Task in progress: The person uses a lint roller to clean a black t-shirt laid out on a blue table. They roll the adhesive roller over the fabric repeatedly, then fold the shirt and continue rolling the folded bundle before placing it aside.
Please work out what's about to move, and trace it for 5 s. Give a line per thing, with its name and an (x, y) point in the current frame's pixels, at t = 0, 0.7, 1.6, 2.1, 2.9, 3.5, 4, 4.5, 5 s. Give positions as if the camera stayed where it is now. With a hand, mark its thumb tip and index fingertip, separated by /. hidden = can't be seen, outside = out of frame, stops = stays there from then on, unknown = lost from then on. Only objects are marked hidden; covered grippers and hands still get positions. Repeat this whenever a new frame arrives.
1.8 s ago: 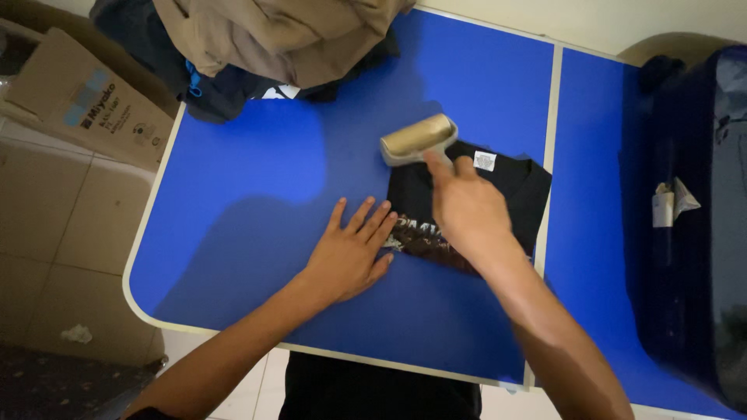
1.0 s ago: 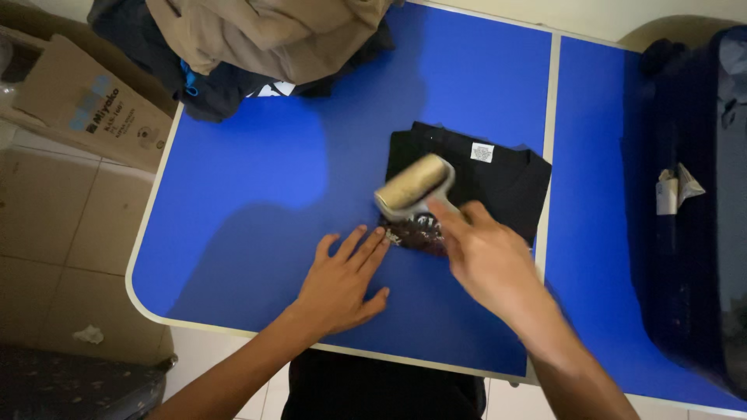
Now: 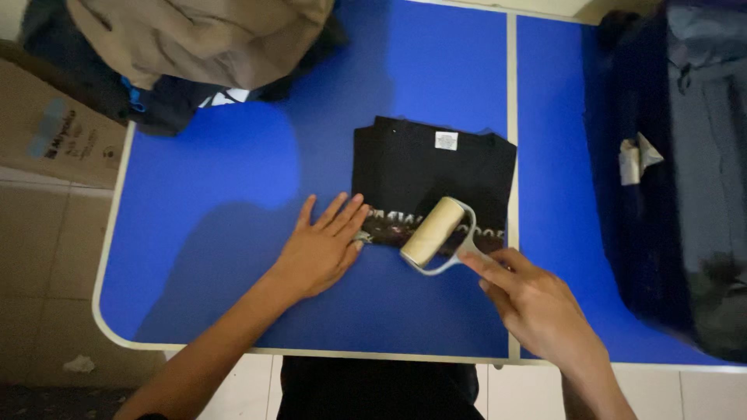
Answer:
lint roller with gray handle: (446, 239) (482, 235) (547, 235) (547, 164) (545, 147) (525, 140) (447, 161) (439, 141) (520, 181)
left hand: (357, 245)/(363, 206) (409, 201)/(411, 161) (467, 205)/(476, 176) (477, 220)/(488, 189) (483, 273)/(504, 242) (483, 263)/(499, 238) (385, 126)/(381, 118) (386, 124)/(377, 122) (406, 162)/(410, 137)
right hand: (481, 283)/(461, 250) (515, 281)/(501, 247) (576, 288)/(571, 251) (554, 200)/(557, 173) (554, 181)/(556, 152) (539, 175)/(535, 146) (458, 204)/(455, 169) (449, 180)/(444, 150) (535, 219)/(530, 188)

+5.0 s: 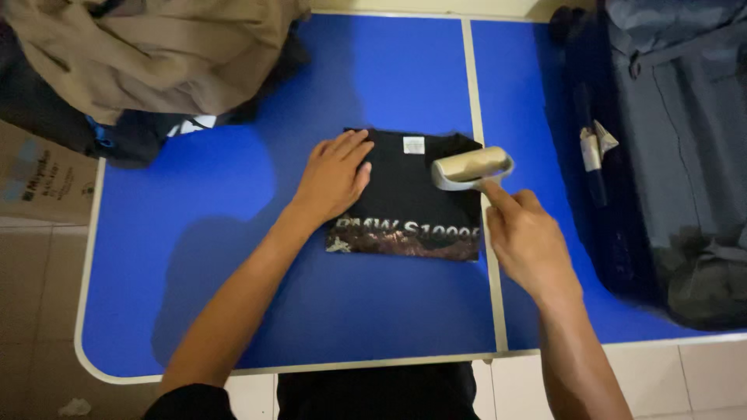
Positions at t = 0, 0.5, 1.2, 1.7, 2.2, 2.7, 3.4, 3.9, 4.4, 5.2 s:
lint roller with gray handle: (474, 173) (464, 126) (538, 144) (539, 152) stops
left hand: (367, 168)/(368, 143) (369, 182)/(372, 143) (349, 144)/(344, 128) (347, 133)/(341, 127) (345, 129)/(339, 126) (348, 133)/(348, 116) (378, 168)/(363, 122) (347, 163)/(312, 124) (354, 197)/(329, 179) (336, 171)/(342, 166)
right hand: (492, 208)/(484, 179) (482, 161)/(480, 132) (536, 184)/(549, 157) (489, 154)/(485, 133) (477, 139)/(479, 133) (447, 155)/(455, 129) (413, 178)/(445, 137) (455, 173)/(481, 145) (452, 207)/(471, 187) (467, 181)/(465, 180)

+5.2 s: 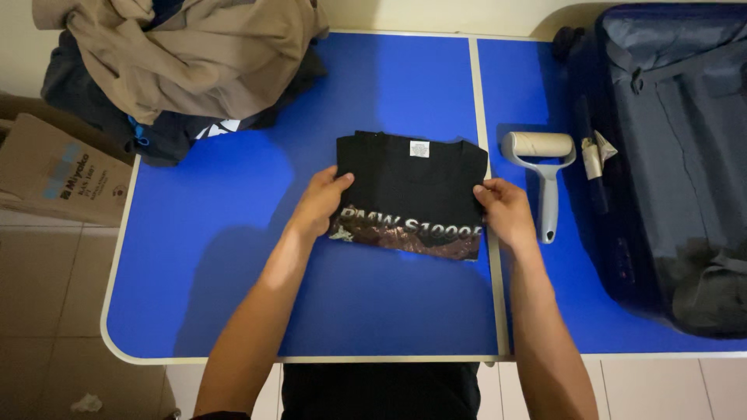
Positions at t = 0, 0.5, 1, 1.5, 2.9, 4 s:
lint roller with gray handle: (543, 162) (543, 162) (545, 160) (507, 195) (483, 174) (360, 188)
left hand: (352, 174)/(357, 170) (347, 169)/(345, 162) (466, 247)/(472, 217) (466, 251)/(481, 226) (437, 279)/(438, 239) (362, 288)/(346, 244)
right hand: (476, 187)/(475, 187) (486, 183)/(487, 183) (536, 202)/(562, 172) (517, 238)/(520, 209) (505, 218)/(503, 185) (390, 231)/(375, 198)

